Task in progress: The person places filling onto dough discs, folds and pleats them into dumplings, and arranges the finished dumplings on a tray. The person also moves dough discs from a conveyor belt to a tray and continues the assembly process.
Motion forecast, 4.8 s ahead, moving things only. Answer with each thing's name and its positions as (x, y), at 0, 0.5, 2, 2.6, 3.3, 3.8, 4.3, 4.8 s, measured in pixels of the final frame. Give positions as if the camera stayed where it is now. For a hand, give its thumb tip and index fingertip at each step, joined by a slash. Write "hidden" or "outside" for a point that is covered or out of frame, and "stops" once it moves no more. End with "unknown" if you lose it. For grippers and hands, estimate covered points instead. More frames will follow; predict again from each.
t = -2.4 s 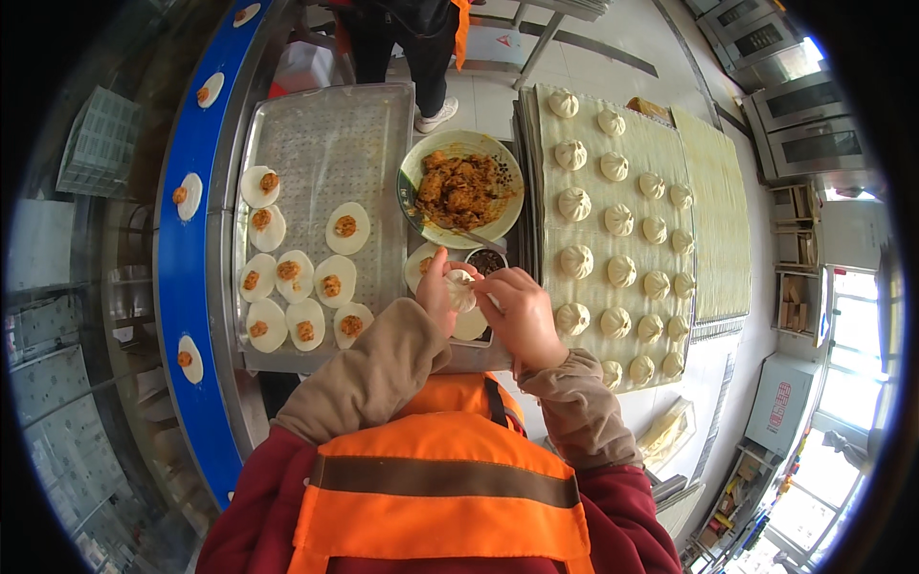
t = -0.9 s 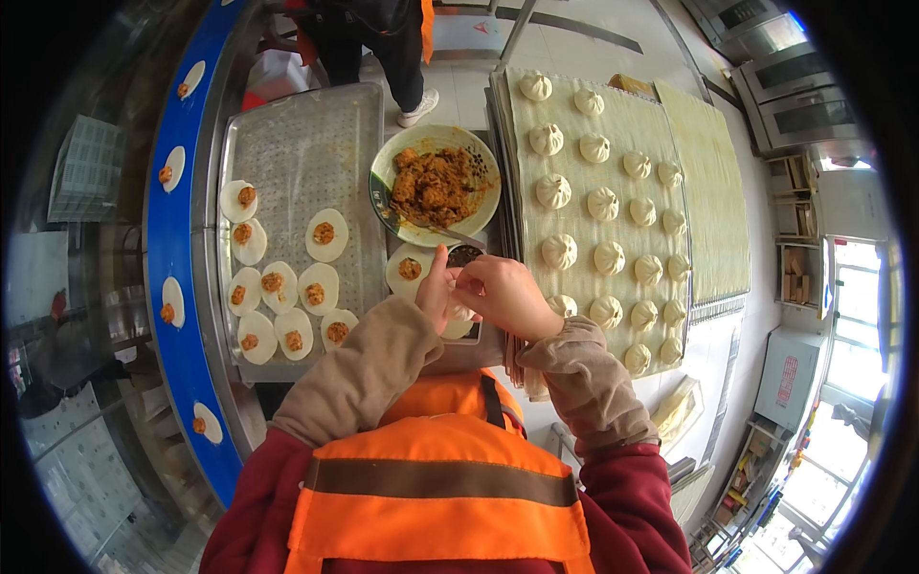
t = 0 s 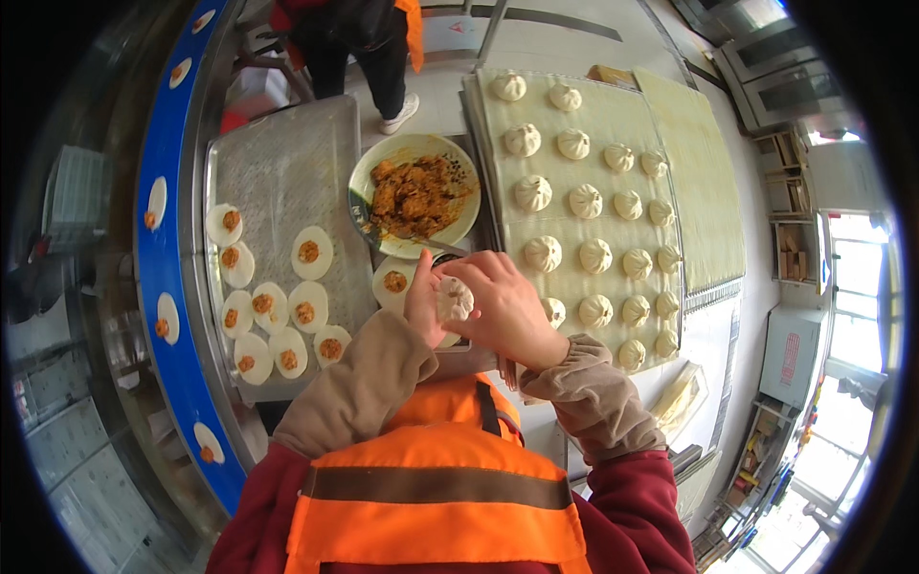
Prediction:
pleated dumpling: (454, 298) (609, 114) hidden hidden (584, 98) stops
dough disc with filling: hidden hidden (160, 299) (189, 378) (272, 249) stops
dough disc with filling: hidden hidden hidden (131, 141) (131, 141) (131, 141) (135, 316) (120, 375)
dough disc with filling: hidden hidden hidden hidden hidden (160, 156) (171, 208) (183, 276)
left hand: (420, 249)/(466, 261) (362, 279)/(402, 276) (215, 348)/(219, 347) (199, 374)/(195, 379) (288, 241)/(283, 241) (163, 262)/(163, 271) (191, 317)/(177, 315) (177, 386)/(175, 370)
right hand: (455, 318)/(450, 277) (592, 122)/(602, 100) (604, 102)/(609, 84) (363, 209)/(359, 193) (363, 277)/(361, 262) (287, 271)/(281, 261) (159, 216)/(175, 198) (177, 281)/(184, 246)

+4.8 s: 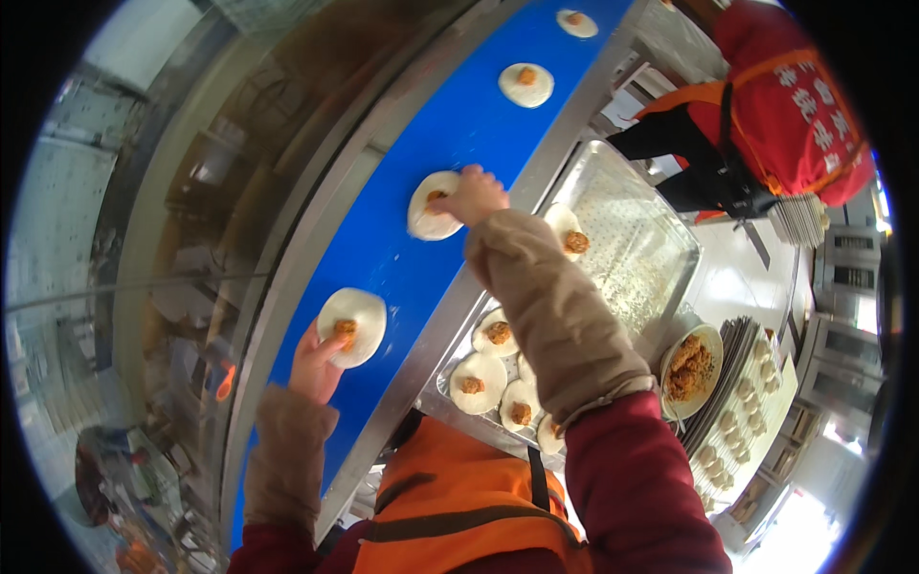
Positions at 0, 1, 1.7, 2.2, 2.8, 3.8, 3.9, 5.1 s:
dough disc with filling: (352, 326) (603, 200) (597, 196) stops
dough disc with filling: (437, 205) (601, 266) (599, 258) stops
dough disc with filling: (577, 23) (577, 23) (439, 205) (592, 221) (630, 219) stops
dough disc with filling: hidden hidden (636, 55) (636, 55) (636, 55) (414, 257) (410, 264) (577, 455)
dough disc with filling: hidden hidden hidden hidden (589, 37) (488, 125) (486, 129) (597, 391)
left hand: (345, 337)/(343, 306) (584, 183)/(565, 172) (434, 214)/(418, 193) (596, 202)/(592, 201) (509, 97)/(488, 98) (424, 272)/(403, 242) (419, 282)/(400, 252) (571, 444)/(567, 435)
right hand: (432, 208)/(466, 179) (604, 272)/(598, 250) (596, 266)/(604, 248) (616, 332)/(621, 320) (637, 339)/(642, 326) (478, 115)/(501, 99) (478, 122)/(503, 104) (586, 395)/(592, 375)

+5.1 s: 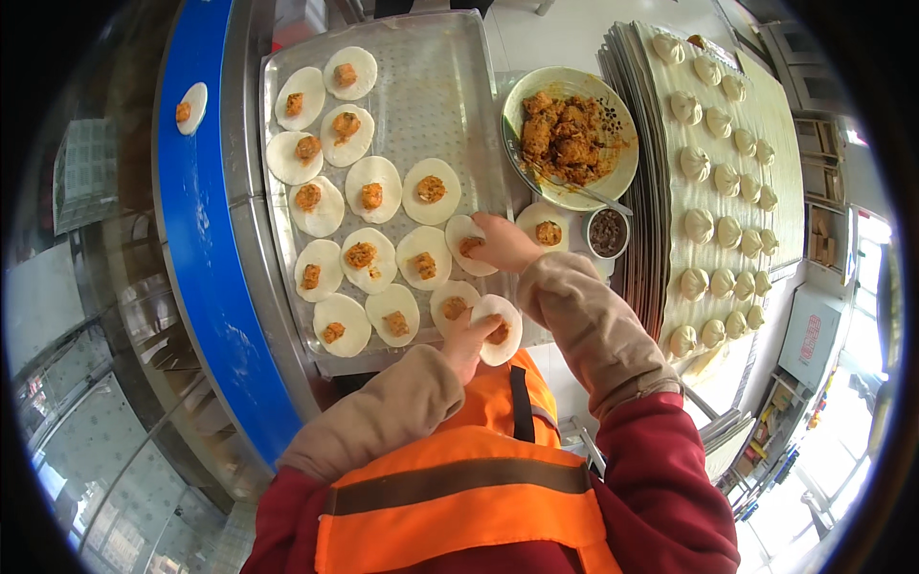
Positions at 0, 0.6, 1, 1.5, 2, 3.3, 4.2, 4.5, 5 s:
dough disc with filling: (495, 329) (500, 306) stops
dough disc with filling: hidden (186, 40) (186, 40) (198, 365) (161, 405) (198, 407) (375, 90) (452, 123) (449, 128)
dough disc with filling: hidden hidden (196, 82) (206, 154) (224, 235) (234, 307) hidden hidden hidden
dough disc with filling: hidden hidden hidden (164, 63) (164, 63) (197, 161) (394, 133) stops
left hand: (494, 316)/(494, 306) (501, 320)/(499, 312) (212, 299)/(218, 309) (268, 356)/(251, 358) (233, 397)/(238, 383) (252, 411)/(250, 393) (380, 96)/(379, 79) (458, 123)/(452, 115) (230, 148)/(224, 154)
right hand: (470, 255)/(468, 228) (489, 260)/(486, 227) (448, 242)/(439, 216) (176, 163)/(201, 133) (212, 238)/(216, 196) (202, 152)/(220, 126) (439, 92)/(454, 68) (531, 99)/(532, 85) (461, 95)/(459, 84)

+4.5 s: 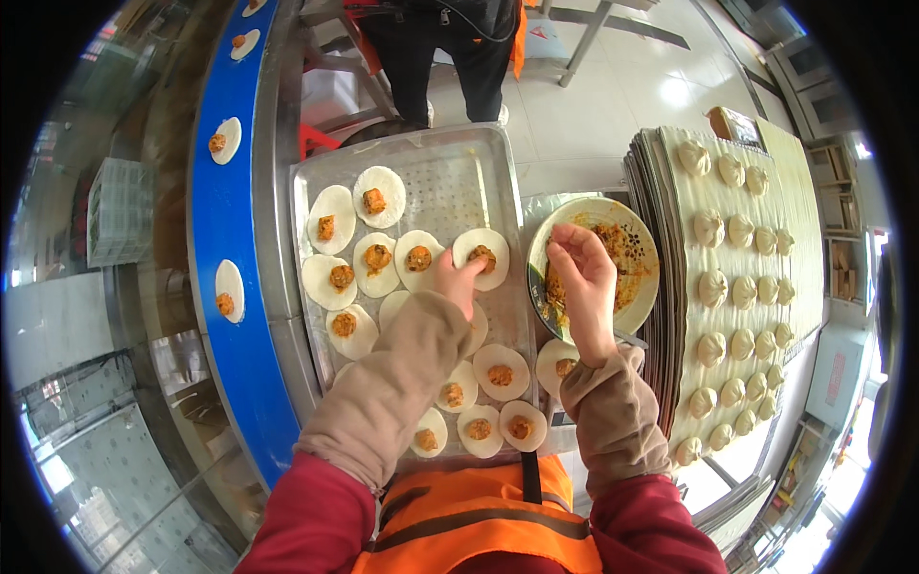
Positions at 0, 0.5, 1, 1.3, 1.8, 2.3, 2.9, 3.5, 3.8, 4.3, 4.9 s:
dough disc with filling: (244, 44) (244, 44) (207, 319) (204, 369) (207, 452) (197, 436) (432, 196) (432, 207) stops
dough disc with filling: hidden (211, 106) (211, 106) (211, 106) (239, 273) (235, 378) (499, 190) (475, 160) stops
dough disc with filling: hidden hidden hidden hidden hidden hidden hidden (206, 130) (206, 130) (223, 204) (225, 308)
left hand: (485, 253)/(480, 241) (267, 264)/(261, 263) (248, 286)/(250, 290) (271, 345)/(252, 343) (258, 440)/(261, 425) (222, 423)/(220, 401) (438, 182)/(429, 176) (290, 305)/(275, 292) (267, 386)/(260, 377) (306, 472)/(303, 465) (262, 425)/(261, 415)
right hand: (555, 247)/(556, 229) (487, 251)/(485, 235) (334, 275)/(332, 266) (237, 212)/(256, 193) (243, 264)/(251, 237) (251, 371)/(253, 348) (501, 200)/(498, 174) (473, 149)/(470, 116) (381, 168)/(388, 148) (223, 191)/(239, 169) (234, 274)/(236, 250)

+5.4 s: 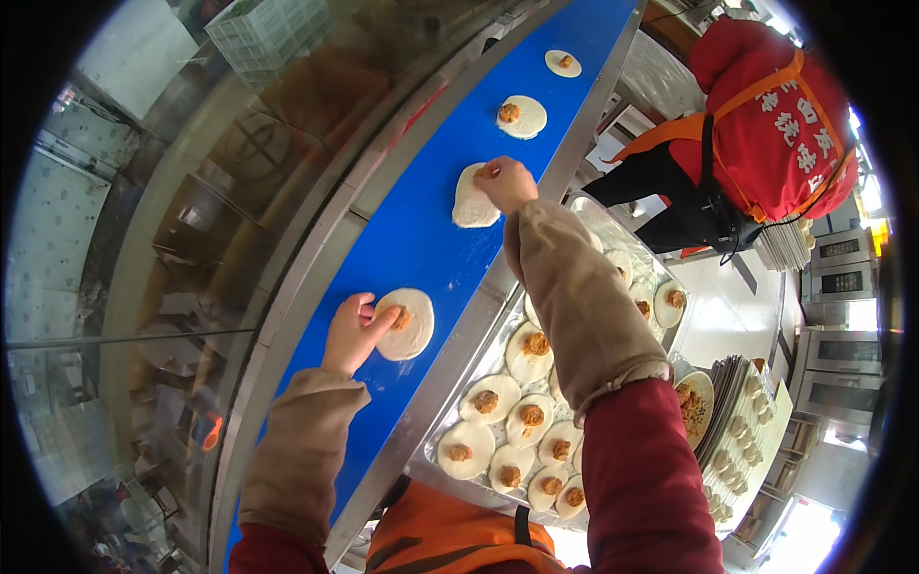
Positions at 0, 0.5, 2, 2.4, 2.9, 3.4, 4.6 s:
dough disc with filling: (402, 323) (359, 417) (650, 339) (654, 346) stops
dough disc with filling: (477, 195) (406, 273) (616, 420) (609, 429) stops
left hand: (394, 312)/(372, 298) (353, 413)/(336, 404) (661, 323)/(653, 322) (623, 366)/(613, 356) (412, 476)/(412, 477) (340, 526)/(360, 520) (377, 565)/(381, 561)
right hand: (475, 179)/(483, 173) (404, 288)/(438, 263) (616, 457)/(637, 434) (629, 475)/(642, 468) (599, 516)/(594, 511) (624, 427)/(619, 420) (660, 257)/(664, 254)

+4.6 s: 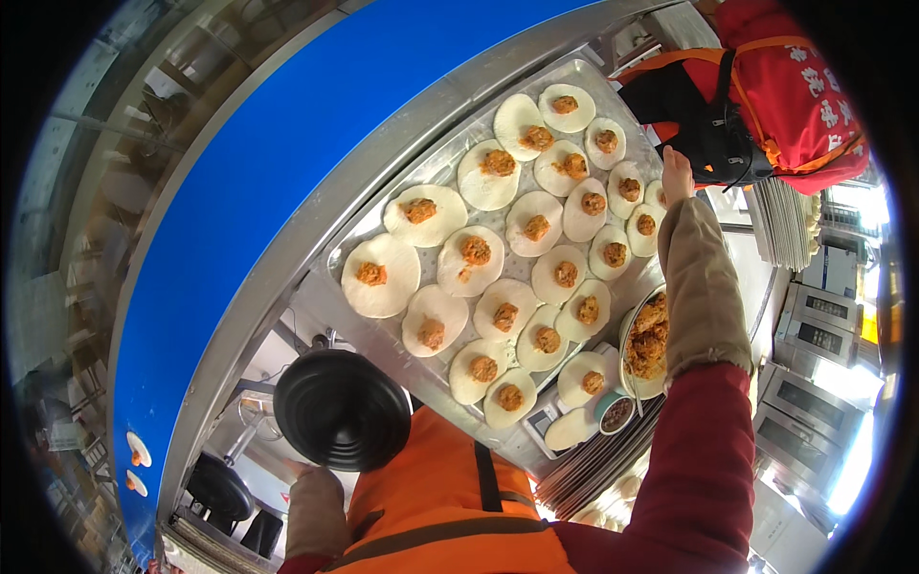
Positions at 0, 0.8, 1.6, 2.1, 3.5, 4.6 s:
perforated metal tray: (517, 251) (453, 289) (533, 242) (721, 423) (706, 466) (706, 466)
dough disc with filling: (534, 224) (453, 296) (585, 252) (748, 446) (720, 474) hidden
dough disc with filling: (566, 108) (497, 152) (677, 159) (763, 474) (695, 514) hidden
dough disc with filling: (561, 168) (487, 228) (631, 205) (748, 460) (704, 495) hidden
dough disc with filling: (605, 142) (547, 186) (681, 208) (741, 486) (685, 512) hidden
dough disc with filling: (510, 397) (442, 465) (613, 476) (727, 461) (764, 480) hidden
dough disc with filling: (543, 339) (474, 411) (620, 421) (717, 462) (750, 493) hidden
dough disc with filling: (610, 253) (551, 317) (615, 319) (696, 480) (696, 473) hidden
dough disc with filling: (586, 210) (518, 272) (622, 259) (726, 467) (701, 485) hidden
dough disc with filling: (626, 188) (573, 240) (665, 261) (717, 495) (680, 501) hidden
dough disc with filling: (656, 197) (617, 242) (684, 292) (689, 517) (657, 511) hidden
dough disc with filling: (645, 230) (599, 282) (657, 313) (683, 501) (675, 491) hidden
dough disc with filling: (584, 310) (519, 381) (631, 396) (700, 478) (737, 503) hidden
dough disc with filling: (584, 380) (584, 380) (584, 380) (584, 380) (584, 380) (560, 291)
left hand: (287, 450)/(293, 447) (310, 413)/(338, 387) (267, 320)/(326, 282) (779, 333)/(762, 335) (725, 481)/(725, 464) (594, 294)/(579, 288)
right hand: (664, 143)/(667, 151) (613, 153)/(601, 165) (720, 219)/(692, 212) (719, 510)/(712, 496) (673, 531)/(673, 525) (621, 480)/(627, 472)

